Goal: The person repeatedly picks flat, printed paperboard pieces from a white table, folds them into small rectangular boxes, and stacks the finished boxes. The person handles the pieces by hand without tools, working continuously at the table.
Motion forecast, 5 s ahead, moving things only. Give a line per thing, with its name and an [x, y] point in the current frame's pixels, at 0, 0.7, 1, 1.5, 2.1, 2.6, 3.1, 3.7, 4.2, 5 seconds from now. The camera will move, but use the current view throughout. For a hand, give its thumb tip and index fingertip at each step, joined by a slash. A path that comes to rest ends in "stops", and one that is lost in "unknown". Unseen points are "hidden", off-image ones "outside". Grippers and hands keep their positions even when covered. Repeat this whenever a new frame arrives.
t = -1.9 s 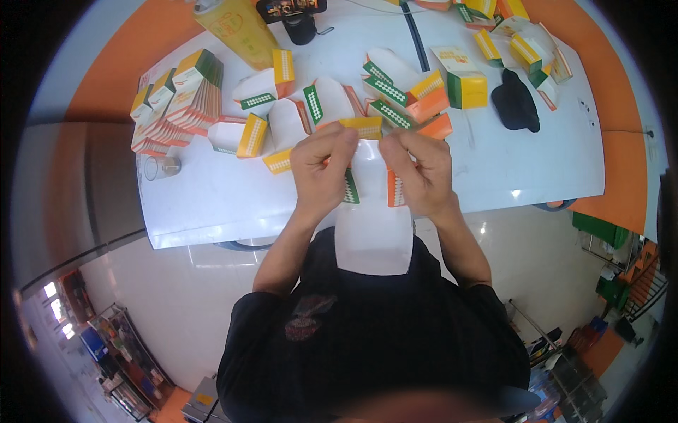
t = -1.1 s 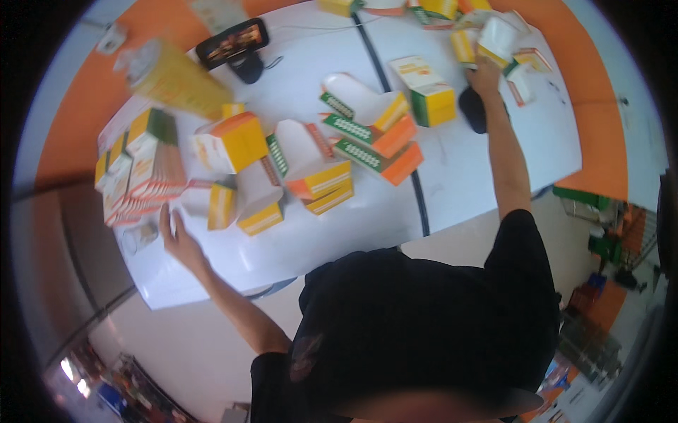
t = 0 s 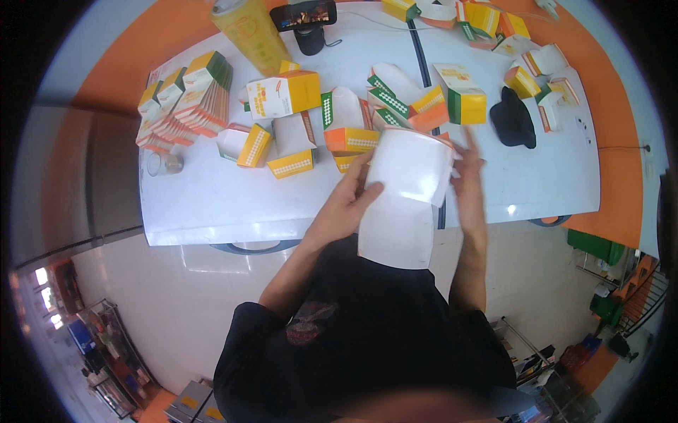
yellow, green and orange paperboard box: [403, 198] [388, 202] [387, 211] [388, 218] [387, 221] [272, 155] [277, 129] stops
yellow, green and orange paperboard box: [523, 79] [523, 79] [523, 79] [523, 79] [523, 79] [523, 79] [519, 78] [383, 169] [381, 213] [377, 214]
left hand: [387, 189]/[373, 151] [391, 161]/[376, 173] [386, 175]/[370, 185] [394, 178]/[378, 191] [393, 186]/[391, 183] [220, 105]/[226, 101] [209, 136]/[197, 129] [380, 159]/[355, 120] [355, 175]/[347, 148] [369, 162]/[362, 160]
right hand: [473, 154]/[455, 139] [426, 170]/[421, 154] [420, 191]/[413, 185] [428, 180]/[422, 193] [417, 181]/[414, 190] [489, 79]/[495, 67] [520, 91]/[528, 78] [406, 243]/[379, 224] [434, 166]/[403, 155] [406, 180]/[407, 172]

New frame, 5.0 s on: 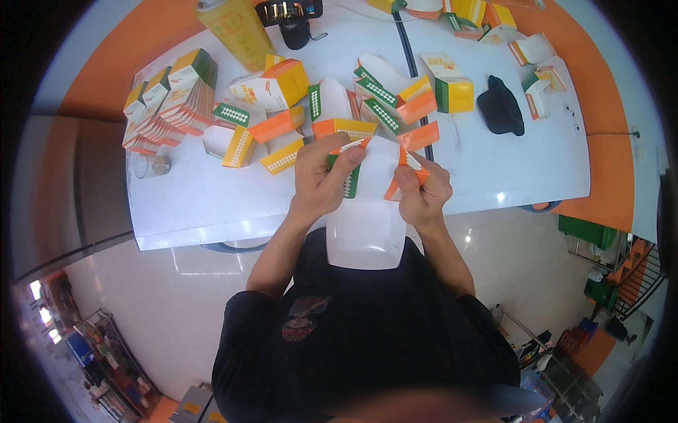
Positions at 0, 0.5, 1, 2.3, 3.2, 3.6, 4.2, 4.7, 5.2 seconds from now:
yellow, green and orange paperboard box: [371, 201] [368, 210] [362, 196] [241, 120] stops
yellow, green and orange paperboard box: [448, 84] [448, 84] [448, 84] [448, 63] [463, 94] stops
yellow, green and orange paperboard box: [536, 94] [536, 94] [536, 94] [536, 94] [536, 94] [529, 79] [446, 188] [382, 251] [341, 240]
left hand: [360, 150]/[353, 149] [363, 153]/[362, 162] [343, 133]/[339, 144] [222, 152]/[198, 149] [264, 193]/[253, 180] [341, 129]/[347, 112] [420, 139]/[402, 125] [336, 222]/[372, 200] [335, 194]/[322, 196]
right hand: [399, 167]/[398, 159] [405, 160]/[396, 173] [388, 155]/[381, 161] [446, 108]/[447, 85] [527, 115]/[533, 112] [540, 125]/[539, 121] [472, 131]/[445, 120] [415, 228]/[399, 206] [366, 193]/[369, 185]

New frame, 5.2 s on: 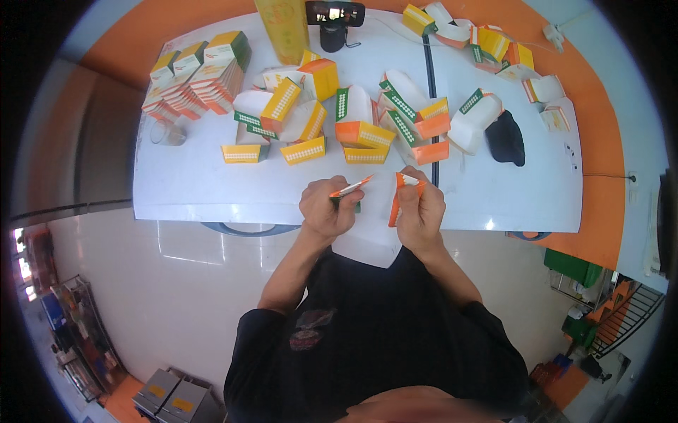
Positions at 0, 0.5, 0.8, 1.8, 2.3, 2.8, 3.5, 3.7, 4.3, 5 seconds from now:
yellow, green and orange paperboard box: [374, 217] [407, 204] [424, 206] [474, 93] stops
yellow, green and orange paperboard box: [490, 43] [490, 43] [490, 43] [490, 43] [503, 33] [474, 158] [460, 194] [482, 196] [480, 206] [479, 199]
left hand: [361, 185]/[347, 185] [415, 165]/[397, 175] [448, 167]/[433, 176] [422, 137]/[413, 126] [557, 352]/[573, 292] [452, 143]/[409, 90] [441, 159]/[425, 141] [465, 164]/[453, 143] [474, 174]/[456, 181] [472, 154]/[460, 159]
right hand: [389, 188]/[391, 182] [441, 160]/[431, 160] [470, 167]/[464, 176] [515, 80]/[521, 71] [515, 29]/[509, 26] [500, 220]/[492, 213] [492, 154]/[459, 147] [521, 150]/[478, 142] [498, 170]/[488, 176] [489, 167]/[478, 160]

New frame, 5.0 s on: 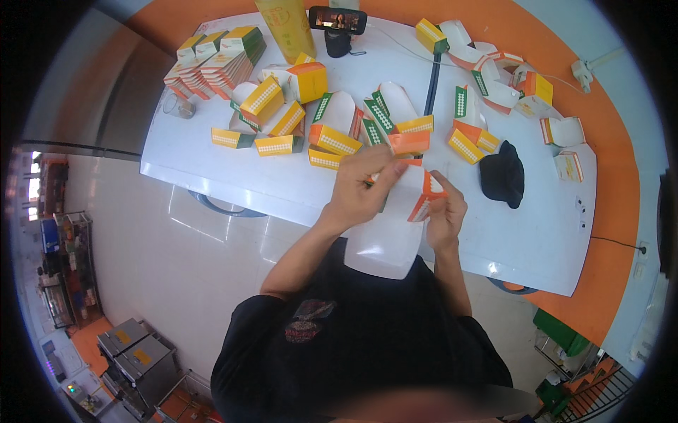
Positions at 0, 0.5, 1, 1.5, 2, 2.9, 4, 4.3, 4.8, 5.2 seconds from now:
yellow, green and orange paperboard box: [394, 217] [410, 206] [439, 197] [465, 179] stops
yellow, green and orange paperboard box: [495, 87] [495, 87] [495, 87] [495, 87] [498, 56] [412, 215] [401, 218] [402, 216] [420, 212] [432, 202]
left hand: [405, 168]/[396, 172] [405, 171]/[404, 170] [420, 187]/[412, 189] [367, 172]/[372, 167] [381, 190]/[378, 168] [387, 175]/[396, 157] [408, 174]/[394, 184] [413, 173]/[393, 184] [423, 191]/[417, 187] [413, 195]/[407, 196]
right hand: [433, 188]/[426, 179] [427, 198]/[422, 193] [450, 196]/[442, 201] [511, 97]/[513, 96] [499, 71]/[503, 67] [479, 187]/[433, 168] [439, 190]/[431, 183] [439, 176]/[433, 187] [471, 168]/[456, 178] [447, 201]/[449, 201]

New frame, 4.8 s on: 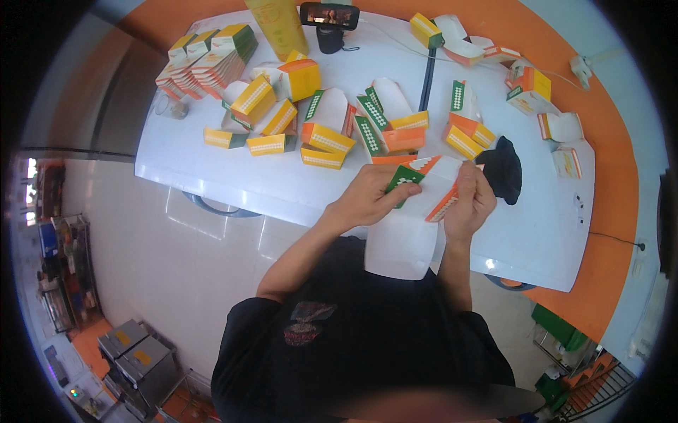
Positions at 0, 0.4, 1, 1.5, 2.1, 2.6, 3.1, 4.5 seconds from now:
yellow, green and orange paperboard box: [413, 215] [425, 203] [481, 207] [476, 196] stops
yellow, green and orange paperboard box: [427, 30] [427, 30] [427, 30] [427, 30] [438, 24] [397, 183] [403, 205] [383, 222]
left hand: [417, 191]/[411, 187] [407, 195]/[402, 195] [420, 216]/[428, 200] [364, 197]/[369, 189] [354, 197]/[360, 189] [369, 146]/[383, 142] [386, 170]/[382, 136] [389, 181]/[378, 192]
right hand: [467, 168]/[452, 177] [442, 200]/[445, 200] [489, 199]/[490, 187] [460, 46]/[465, 35] [459, 41]/[459, 32] [443, 231]/[433, 229] [455, 165]/[428, 136] [416, 187]/[414, 198]

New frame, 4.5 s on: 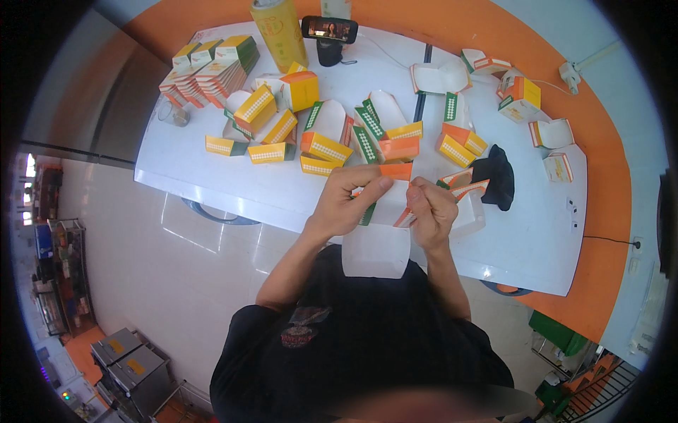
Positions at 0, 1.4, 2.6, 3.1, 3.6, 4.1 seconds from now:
yellow, green and orange paperboard box: [381, 222] [395, 194] [416, 189] hidden hidden hidden
yellow, green and orange paperboard box: [485, 62] [485, 62] [471, 41] [407, 199] [397, 214] [391, 223]
left hand: [387, 183]/[376, 194] [379, 184]/[369, 198] [311, 139]/[315, 133] [386, 173]/[401, 156] [364, 172]/[377, 146] [391, 187]/[381, 183]
right hand: [412, 189]/[410, 200] [417, 194]/[419, 192] [494, 62]/[486, 51] [430, 183]/[412, 170] [436, 179]/[407, 169] [405, 196]/[418, 176]

